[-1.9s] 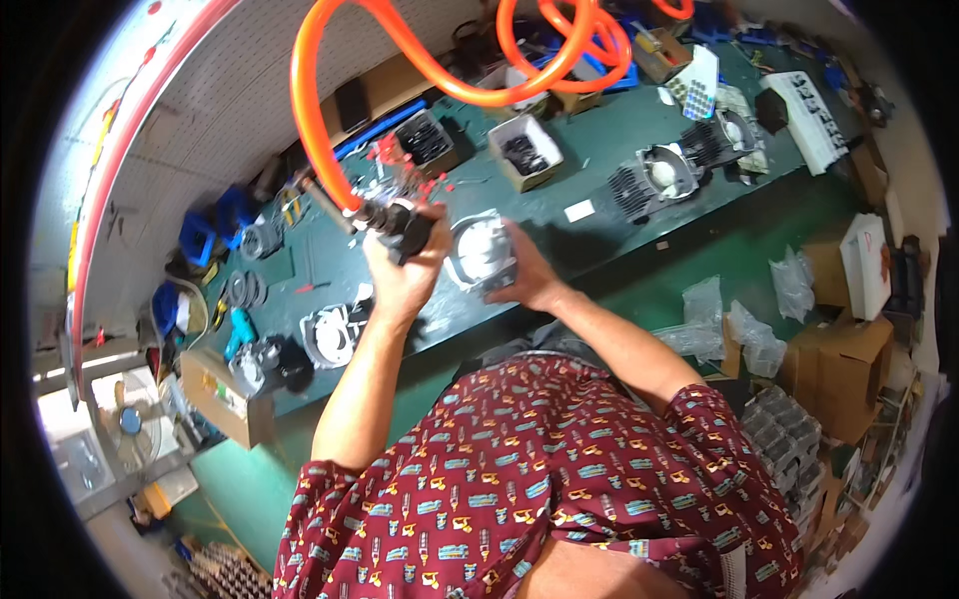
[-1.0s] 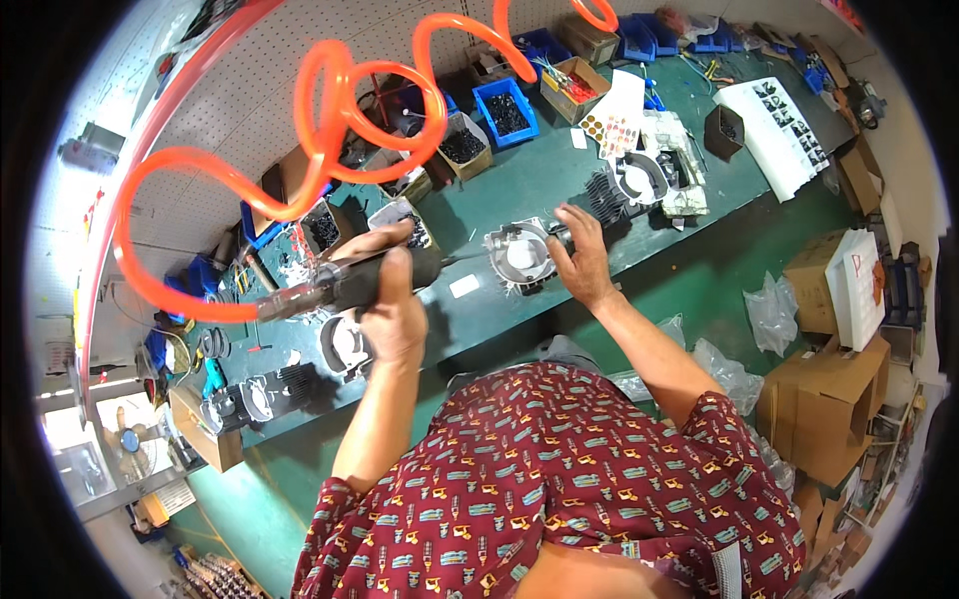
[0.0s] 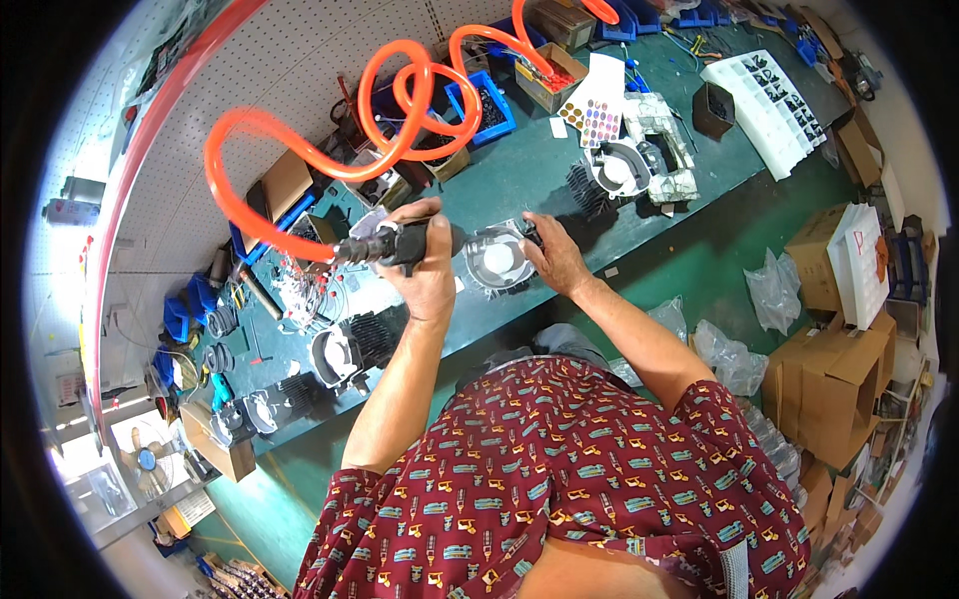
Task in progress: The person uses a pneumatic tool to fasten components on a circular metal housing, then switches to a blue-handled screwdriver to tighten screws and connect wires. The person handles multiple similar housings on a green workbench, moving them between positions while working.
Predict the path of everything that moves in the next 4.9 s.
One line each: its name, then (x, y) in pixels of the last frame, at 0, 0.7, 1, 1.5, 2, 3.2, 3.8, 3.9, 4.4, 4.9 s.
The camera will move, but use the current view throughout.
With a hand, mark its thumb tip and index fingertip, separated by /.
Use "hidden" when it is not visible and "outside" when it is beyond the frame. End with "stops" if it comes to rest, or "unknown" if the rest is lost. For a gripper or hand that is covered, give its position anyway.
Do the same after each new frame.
black pneumatic screwdriver with orange hose: (408, 243) (455, 194) (441, 217) (442, 337) (451, 344) (431, 333) (415, 325) (415, 327) (410, 271) (420, 268)
left hand: (445, 219)/(431, 206) (495, 190)/(488, 187) (484, 203)/(470, 192) (466, 298)/(442, 292) (469, 306)/(444, 302) (462, 290)/(437, 283) (435, 290)/(414, 283) (434, 289)/(413, 283) (446, 245)/(426, 234) (455, 244)/(437, 238)

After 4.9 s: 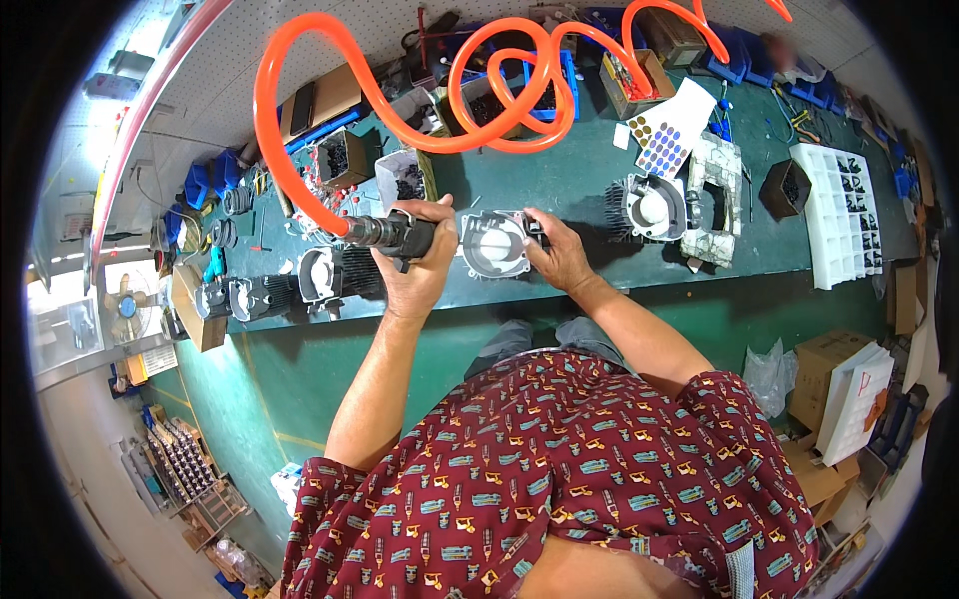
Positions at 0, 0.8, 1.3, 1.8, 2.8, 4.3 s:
black pneumatic screwdriver with orange hose: (406, 235) (392, 262) (439, 267) (499, 246) (512, 183) (648, 178)
round metal housing with black fins: (496, 244) (497, 245) (506, 243) (511, 243) (523, 244) (523, 244)
left hand: (450, 223)/(433, 212) (442, 234)/(421, 220) (487, 251)/(466, 236) (542, 248)/(533, 233) (571, 170)/(547, 136) (681, 186)/(679, 174)
right hand: (526, 243)/(530, 210) (526, 241)/(531, 208) (527, 241)/(531, 209) (521, 242)/(530, 208) (648, 242)/(658, 222) (671, 199)/(669, 181)

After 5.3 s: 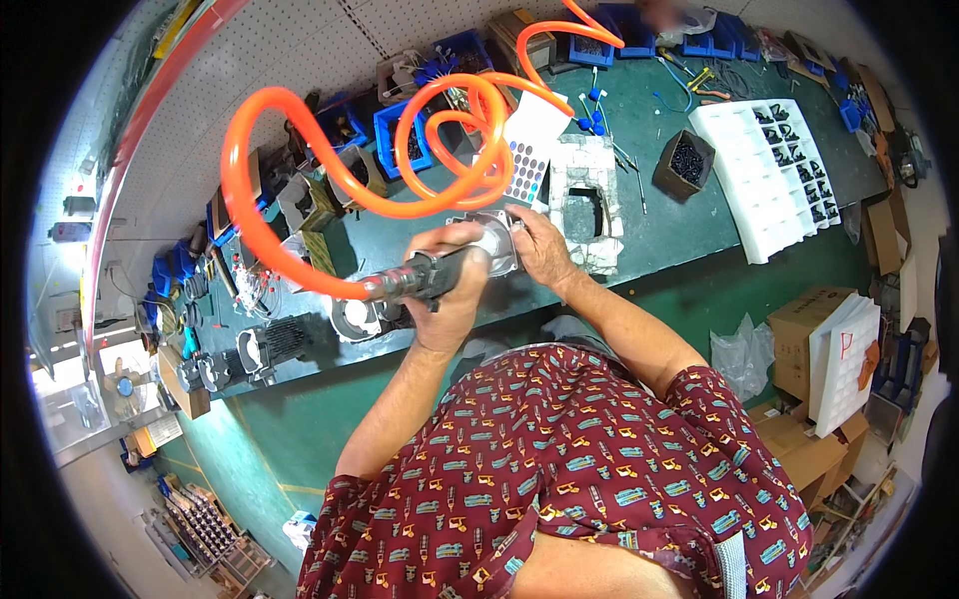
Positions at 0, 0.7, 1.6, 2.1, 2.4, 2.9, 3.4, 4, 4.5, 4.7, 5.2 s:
black pneumatic screwdriver with orange hose: (435, 274) (472, 250) (477, 235) (477, 236) (413, 226) (392, 213) (392, 219) (388, 222) (420, 181) (422, 178) (413, 194)
left hand: (482, 256)/(459, 231) (526, 247)/(512, 232) (517, 234)/(507, 224) (519, 235)/(511, 226) (475, 212)/(455, 188) (433, 195)/(416, 179) (434, 199)/(412, 185) (433, 201)/(411, 186) (471, 179)/(458, 168) (472, 178)/(459, 168) (461, 187)/(448, 168)

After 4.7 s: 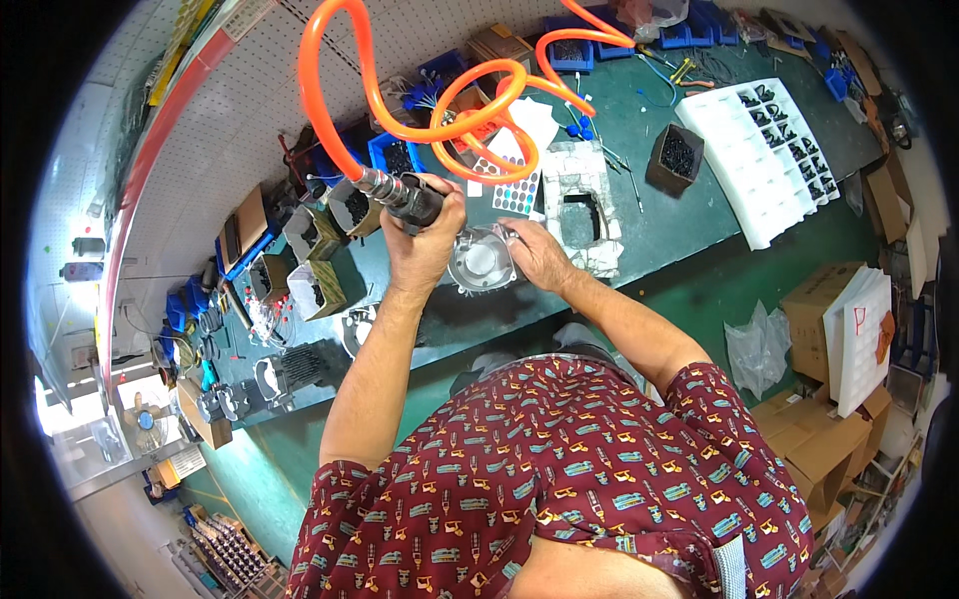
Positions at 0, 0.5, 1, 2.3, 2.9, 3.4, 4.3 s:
black pneumatic screwdriver with orange hose: (414, 201) (406, 217) (386, 312) (414, 306) (425, 296) (462, 265) (500, 222)
left hand: (462, 197)/(448, 188) (450, 206)/(437, 189) (423, 289)/(400, 276) (458, 285)/(435, 268) (466, 273)/(442, 259) (505, 263)/(495, 236) (538, 245)/(531, 220)

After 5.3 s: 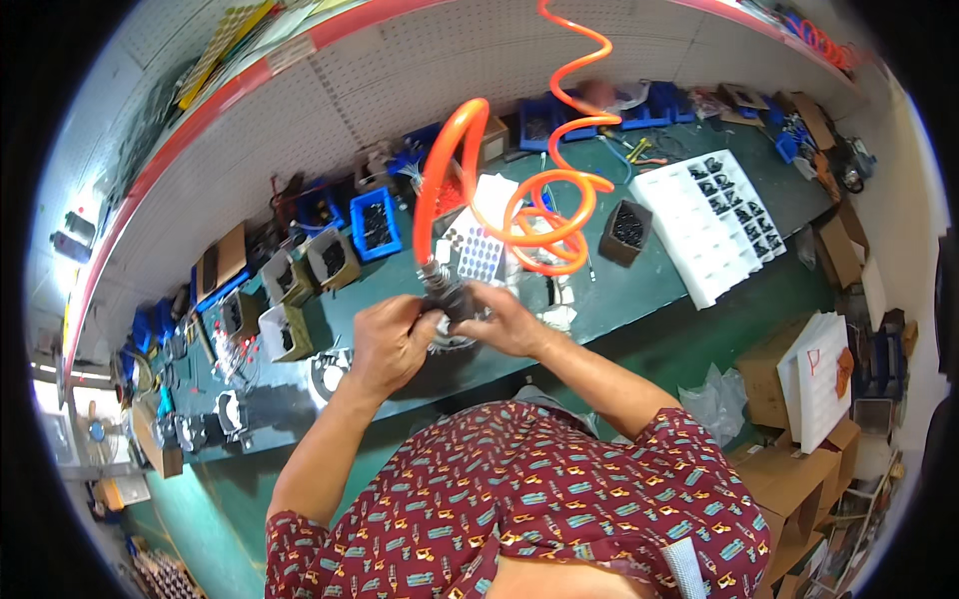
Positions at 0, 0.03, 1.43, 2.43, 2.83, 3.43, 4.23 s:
black pneumatic screwdriver with orange hose: (451, 299) (445, 295) (280, 259) (392, 314) (451, 301) (338, 258) (295, 332)
round metal housing with black fins: (451, 334) (451, 334) (449, 316) stops
left hand: (436, 314)/(428, 312) (434, 312)/(426, 315) (341, 227)/(318, 200) (429, 294)/(414, 285) (491, 308)/(489, 291) (407, 234)/(396, 220) (326, 308)/(318, 305)
right hand: (456, 332)/(450, 294) (455, 333)/(449, 294) (481, 290)/(471, 284) (480, 289)/(471, 286) (472, 294)/(452, 279) (478, 288)/(470, 283) (478, 337)/(469, 320)

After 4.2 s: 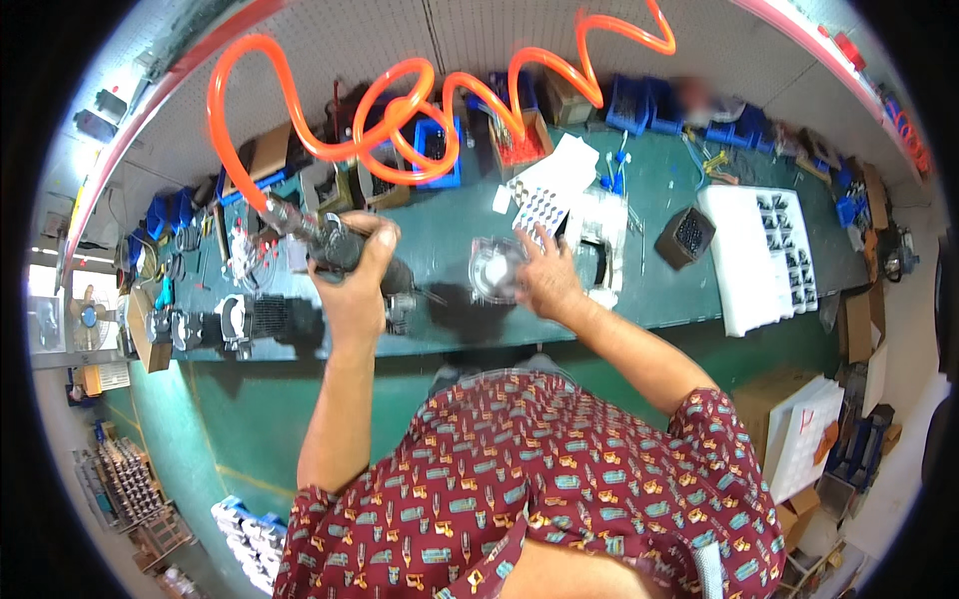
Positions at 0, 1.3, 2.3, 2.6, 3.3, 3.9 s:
black pneumatic screwdriver with orange hose: (345, 252) (373, 213) (323, 234) (242, 248) (263, 344) (264, 343)
round metal housing with black fins: (498, 270) (467, 269) stops
left hand: (388, 233)/(379, 227) (347, 226)/(368, 213) (334, 273)/(334, 246) (242, 256)/(237, 241) (271, 347)/(267, 331) (273, 343)/(270, 328)
right hand: (522, 298)/(517, 278) (411, 245)/(420, 254) (355, 261)/(366, 262) (272, 257)/(283, 263) (311, 182)/(301, 177) (311, 183)/(305, 180)

